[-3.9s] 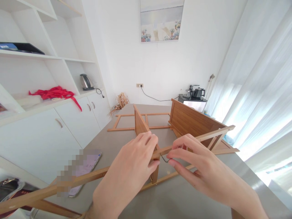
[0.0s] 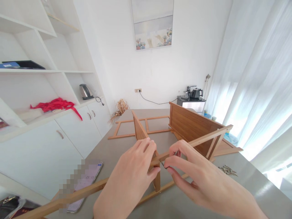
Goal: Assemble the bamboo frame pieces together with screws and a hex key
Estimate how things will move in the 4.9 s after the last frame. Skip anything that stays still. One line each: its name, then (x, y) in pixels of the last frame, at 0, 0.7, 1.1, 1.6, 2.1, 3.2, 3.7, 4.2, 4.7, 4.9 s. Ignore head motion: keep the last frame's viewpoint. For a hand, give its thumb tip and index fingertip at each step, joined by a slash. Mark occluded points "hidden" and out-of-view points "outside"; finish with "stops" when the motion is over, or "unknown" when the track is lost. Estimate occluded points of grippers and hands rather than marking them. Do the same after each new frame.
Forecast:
metal hex key: (165, 167) (164, 163) (169, 159) (164, 167) (164, 168) (164, 167) (163, 167) (162, 164) (163, 167) (164, 167)
right hand: (175, 168)/(169, 171) (185, 170)/(169, 173) (186, 171)/(168, 172) (182, 168)/(167, 168) (170, 172)/(173, 182) (181, 171)/(167, 172) (180, 171)/(167, 174) (178, 169)/(165, 173) (176, 173)/(168, 176) (176, 172)/(169, 176)

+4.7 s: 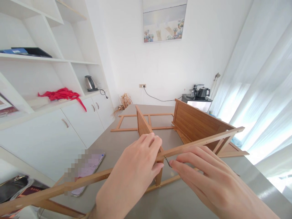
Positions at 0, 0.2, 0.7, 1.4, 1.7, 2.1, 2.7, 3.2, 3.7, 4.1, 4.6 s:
right hand: (183, 172)/(174, 174) (183, 171)/(175, 175) (182, 171)/(176, 174) (187, 174)/(172, 173) (187, 174)/(173, 175) (183, 173)/(175, 177) (184, 171)/(175, 174) (182, 168)/(180, 178) (172, 172)/(177, 175) (172, 172)/(189, 177) (177, 173)/(193, 185)

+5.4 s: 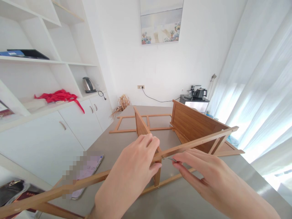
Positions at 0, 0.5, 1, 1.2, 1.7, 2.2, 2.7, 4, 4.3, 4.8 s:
metal hex key: (172, 159) (169, 165) (168, 165) (168, 164) (169, 163) (166, 165) (168, 165) (166, 164) stops
right hand: (180, 167)/(174, 168) (182, 167)/(174, 171) (186, 167)/(174, 172) (181, 166)/(173, 171) (179, 165)/(175, 170) (171, 171)/(179, 183) (172, 170)/(178, 181) (170, 168)/(181, 183) (170, 168)/(179, 183) (168, 167)/(174, 180)

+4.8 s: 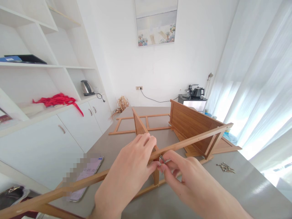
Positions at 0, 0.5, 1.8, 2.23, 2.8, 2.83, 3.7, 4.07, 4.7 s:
metal hex key: (163, 161) (161, 162) (168, 161) (166, 163) (165, 162) (165, 162) (164, 161) (161, 159) (163, 167)
right hand: (164, 165)/(170, 176) (163, 164)/(173, 180) (177, 163)/(180, 173) (179, 165)/(181, 174) (177, 164)/(182, 173) (177, 163)/(182, 173) (171, 164)/(178, 173) (169, 166)/(169, 175) (173, 172)/(173, 176)

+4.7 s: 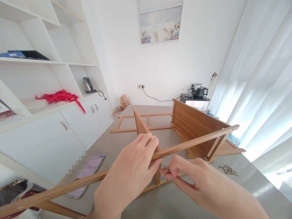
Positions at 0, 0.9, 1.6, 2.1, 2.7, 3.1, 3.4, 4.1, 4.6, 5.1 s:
metal hex key: (166, 168) (168, 163) (169, 163) (168, 162) stops
right hand: (176, 174)/(176, 178) (180, 166)/(173, 171) (180, 165)/(173, 170) (180, 165)/(172, 167) (189, 165)/(173, 168) (183, 165)/(172, 168) (174, 166)/(174, 171) (168, 167)/(178, 175) (170, 169)/(178, 176) (167, 169)/(176, 176)

